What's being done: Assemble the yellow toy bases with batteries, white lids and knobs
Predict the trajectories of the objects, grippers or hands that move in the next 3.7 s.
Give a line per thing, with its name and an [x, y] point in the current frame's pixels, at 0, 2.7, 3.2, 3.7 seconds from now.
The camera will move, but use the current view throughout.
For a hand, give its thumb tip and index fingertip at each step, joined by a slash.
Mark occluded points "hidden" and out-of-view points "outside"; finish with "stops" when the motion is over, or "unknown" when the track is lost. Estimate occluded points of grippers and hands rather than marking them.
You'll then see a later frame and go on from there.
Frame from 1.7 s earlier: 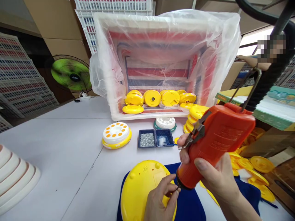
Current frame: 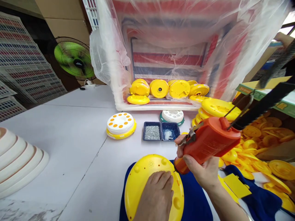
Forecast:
orange electric screwdriver: [207, 142] [251, 107] stops
yellow toy base with white dotted lid: [153, 187] hidden [142, 185] [139, 189]
right hand: [182, 153]/[187, 140] [202, 142]/[193, 134] [167, 164]/[152, 171] [166, 172]/[160, 160]

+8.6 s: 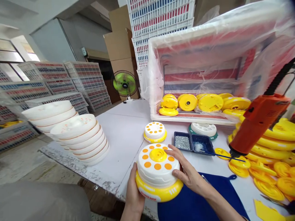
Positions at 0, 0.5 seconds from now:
right hand: [172, 171]/[166, 152] [178, 163]/[172, 148]

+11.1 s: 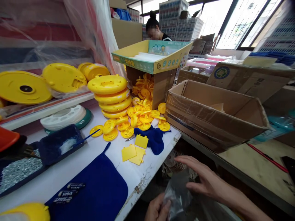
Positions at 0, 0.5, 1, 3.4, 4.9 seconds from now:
yellow toy base with white dotted lid: [25, 214] [25, 214] [25, 214] [25, 214] [148, 211]
clear plastic bag: [179, 195] [195, 201] [188, 206] [186, 198] hidden
left hand: [171, 200]/[175, 207] [161, 196]/[160, 184] unknown
right hand: [187, 184]/[178, 166] [192, 173]/[201, 183] [192, 196]/[203, 210] unknown

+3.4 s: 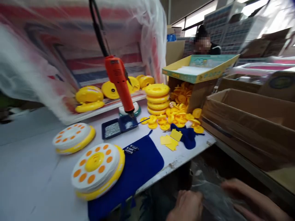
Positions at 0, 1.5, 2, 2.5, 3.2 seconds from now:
yellow toy base with white dotted lid: [98, 170] [175, 184] outside outside [211, 216]
clear plastic bag: [212, 193] hidden [209, 177] [200, 179] [199, 185]

